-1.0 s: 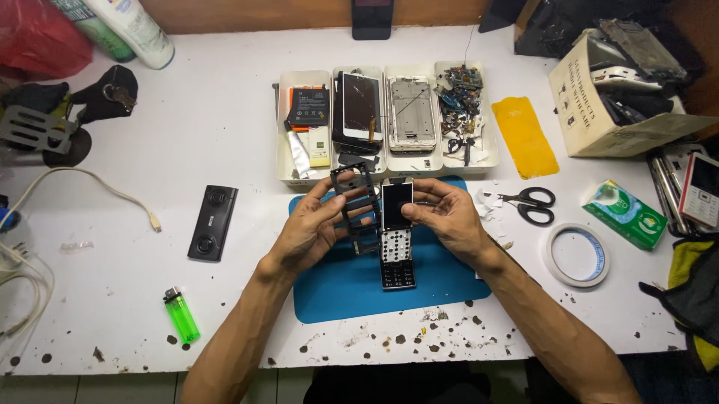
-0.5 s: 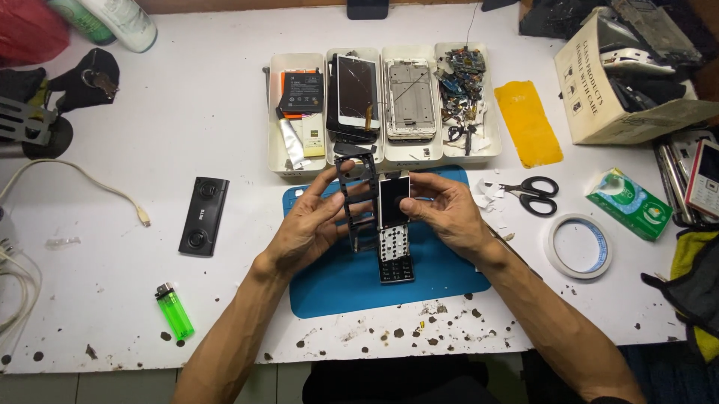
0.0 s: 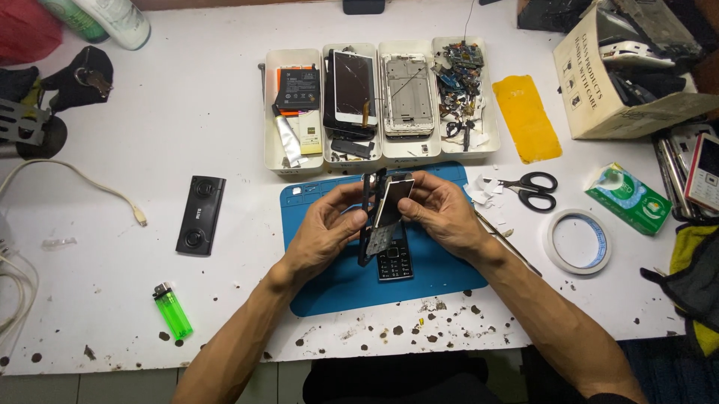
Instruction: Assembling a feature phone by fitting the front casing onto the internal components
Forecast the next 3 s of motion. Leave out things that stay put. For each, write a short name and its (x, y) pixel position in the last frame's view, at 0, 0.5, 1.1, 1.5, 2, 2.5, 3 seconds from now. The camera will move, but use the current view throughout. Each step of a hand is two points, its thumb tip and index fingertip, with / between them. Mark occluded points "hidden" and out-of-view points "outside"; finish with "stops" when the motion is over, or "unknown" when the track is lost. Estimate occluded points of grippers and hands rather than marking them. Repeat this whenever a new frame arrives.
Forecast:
black plastic phone casing frame: (371, 215) (386, 204) (382, 205) (382, 207) (378, 209) (381, 205) (381, 204)
phone circuit board with screen and white keypad contacts: (389, 215) (397, 203) hidden hidden hidden hidden hidden
left hand: (367, 211)/(374, 184) (385, 235)/(388, 203) (382, 232)/(357, 181) (382, 234)/(361, 181) (377, 229)/(364, 182) stops
right hand: (396, 201)/(390, 183) (399, 196)/(396, 172) (409, 220)/(404, 167) (405, 219)/(403, 172) (406, 200)/(392, 172) stops

